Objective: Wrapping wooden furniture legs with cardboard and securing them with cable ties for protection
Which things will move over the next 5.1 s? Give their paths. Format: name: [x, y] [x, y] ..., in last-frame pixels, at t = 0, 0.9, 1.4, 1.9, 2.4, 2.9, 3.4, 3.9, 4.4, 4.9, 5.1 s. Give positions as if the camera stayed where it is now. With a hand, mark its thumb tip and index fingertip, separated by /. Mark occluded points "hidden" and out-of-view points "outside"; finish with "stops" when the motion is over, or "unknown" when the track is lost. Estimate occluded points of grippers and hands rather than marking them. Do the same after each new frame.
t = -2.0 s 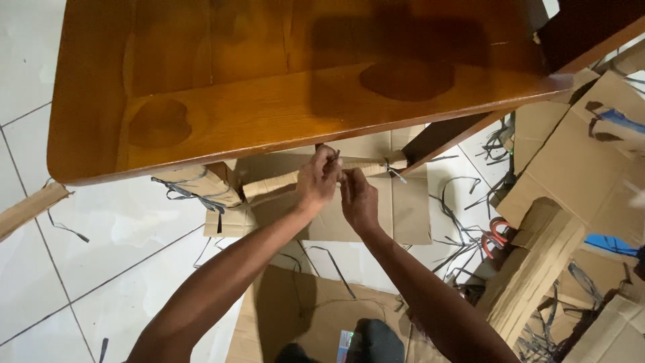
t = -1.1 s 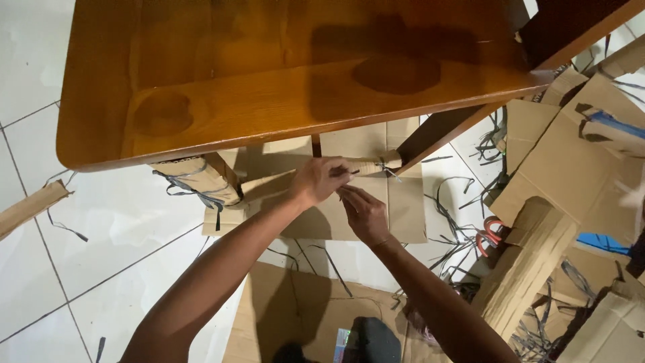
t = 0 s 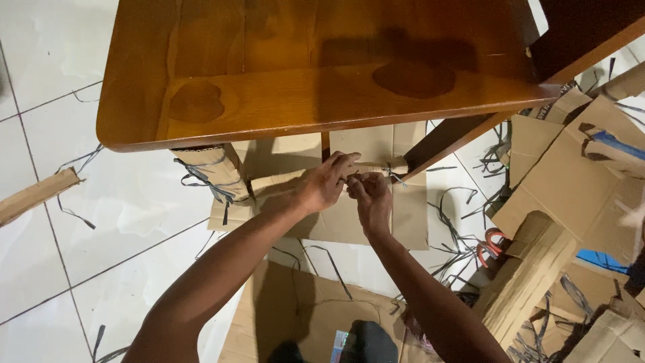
left hand: [340, 181]/[359, 156] [338, 177]/[343, 146] [343, 188]/[347, 177] [343, 174]/[342, 172] [344, 169]/[340, 168] [342, 164]/[340, 166] stops
right hand: [352, 177]/[357, 176] [349, 184]/[345, 182] [351, 185]/[349, 185] [344, 184]/[348, 187] [347, 193]/[347, 192] [348, 197]/[344, 195] [348, 196]/[345, 201] [351, 199]/[344, 202] [349, 198]/[344, 200] [342, 195]/[348, 186] [340, 192]/[345, 185]

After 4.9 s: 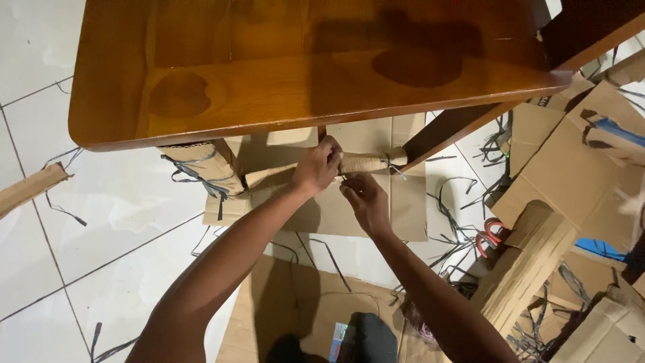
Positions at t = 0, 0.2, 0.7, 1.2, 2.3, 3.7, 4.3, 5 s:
left hand: [339, 153]/[339, 154] [340, 152]/[339, 152] [339, 157]/[342, 151] [331, 170]/[330, 164] [340, 167]/[337, 168] [339, 171]/[331, 170] [336, 170]/[328, 171] [336, 173]/[334, 173]
right hand: [340, 187]/[346, 178] [337, 184]/[343, 176] [343, 176]/[339, 177] stops

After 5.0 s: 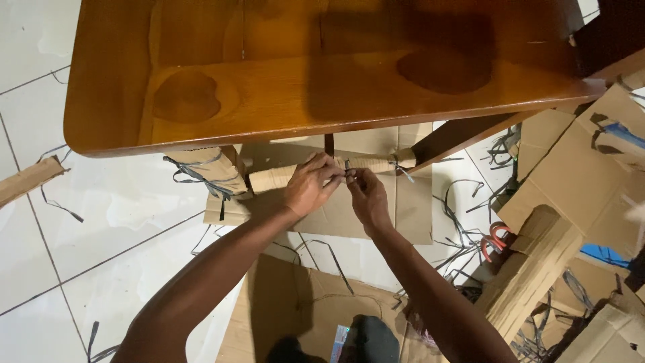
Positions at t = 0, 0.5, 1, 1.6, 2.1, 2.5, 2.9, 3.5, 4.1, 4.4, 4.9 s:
black plastic tie scrap: hidden hidden hidden hidden hidden hidden hidden [414, 248] [424, 258] [418, 274] hidden
left hand: [343, 175]/[341, 175] [345, 172]/[342, 175] [343, 172]/[340, 175] [339, 172]/[338, 174] [346, 170]/[337, 176] [349, 173]/[339, 177] [363, 195]/[360, 190] [399, 263]/[398, 261] [435, 265]/[426, 263] [424, 273]/[420, 268] [487, 314]/[505, 294]
right hand: [349, 176]/[347, 175] [348, 177]/[347, 176] [345, 181]/[352, 178] [347, 187]/[352, 186] [347, 180]/[347, 190] [346, 195]/[345, 202] [381, 237]/[382, 238] [441, 280]/[449, 258] [430, 272]/[432, 269] [441, 291]/[442, 287] [538, 332]/[536, 319]

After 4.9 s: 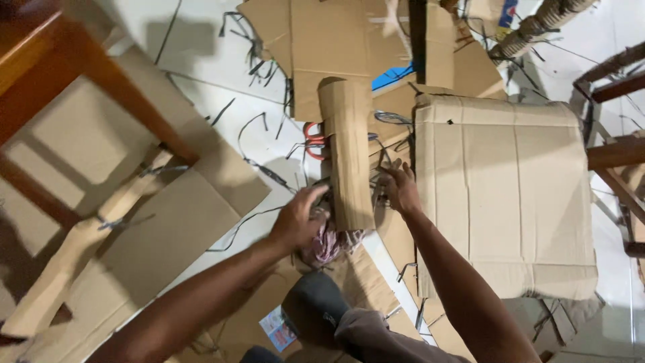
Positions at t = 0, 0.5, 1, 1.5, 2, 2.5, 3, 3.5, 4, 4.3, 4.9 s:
long black plastic tie: [386, 166] [357, 184] [256, 228] [183, 246] [108, 238] [139, 281] [135, 280] [111, 290] [55, 293] [37, 284] [32, 291]
left hand: [326, 215]/[327, 187] [355, 196]/[356, 191] [251, 196]/[265, 203] [185, 254]/[199, 252] [37, 359]/outside [21, 302]/[32, 317] [15, 288]/[34, 288] [27, 279]/[12, 280] [21, 276]/[43, 273] [17, 287]/[30, 284] [9, 285]/[27, 295]
right hand: [389, 177]/[384, 168] [360, 188]/[358, 194] [270, 254]/[269, 256] [196, 248]/[197, 243] [103, 239]/[105, 245] [145, 280]/[146, 285] [120, 278]/[118, 281] [80, 286]/[82, 292] [55, 305]/[68, 306] [13, 271]/[28, 264] [27, 274]/[17, 269]

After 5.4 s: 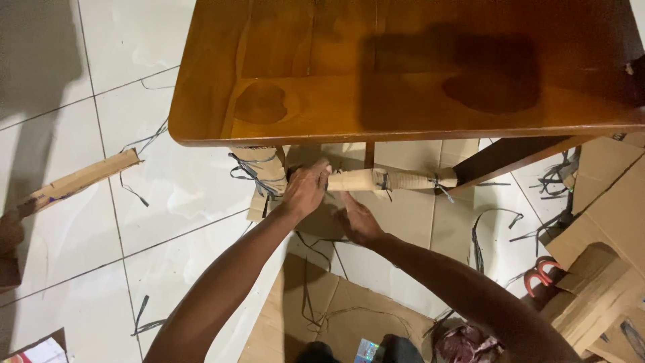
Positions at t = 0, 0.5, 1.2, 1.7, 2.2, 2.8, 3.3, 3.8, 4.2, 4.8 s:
left hand: [327, 165]/[325, 174] [326, 165]/[329, 170] [326, 160]/[332, 174] [331, 179]/[336, 178] [332, 182]/[336, 179] [328, 173]/[334, 169] [331, 168]/[333, 162] [331, 181]/[334, 180] [330, 181]/[332, 178] [327, 177]/[330, 174]
right hand: [332, 214]/[336, 198] [330, 201]/[334, 204] [334, 205]/[332, 205] [339, 211]/[336, 201] [333, 213]/[334, 213] [349, 224]/[349, 214] [345, 230]/[337, 220] [332, 194]/[330, 194] [343, 180]/[347, 180] [335, 182]/[333, 181]

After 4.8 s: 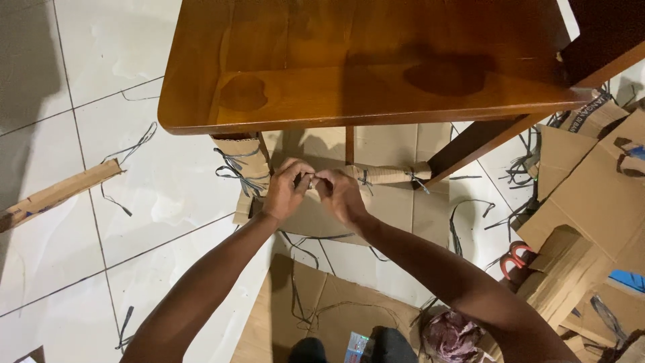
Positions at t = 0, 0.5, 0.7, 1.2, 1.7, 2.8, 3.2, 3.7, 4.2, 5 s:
left hand: [310, 174]/[312, 171] [311, 190]/[311, 181] [309, 181]/[306, 188] [299, 181]/[297, 172] [308, 169]/[308, 177] [311, 155]/[310, 160] [315, 157]/[314, 165] [309, 157]/[309, 164] [302, 165]/[304, 175] [307, 175]/[309, 177]
right hand: [318, 178]/[316, 178] [319, 180]/[317, 180] [316, 181]/[315, 181] [322, 196]/[321, 193] [319, 192]/[318, 194] [320, 202]/[316, 203] [321, 197]/[318, 198] [327, 195]/[324, 190] [317, 195]/[315, 193] [310, 181]/[311, 179]

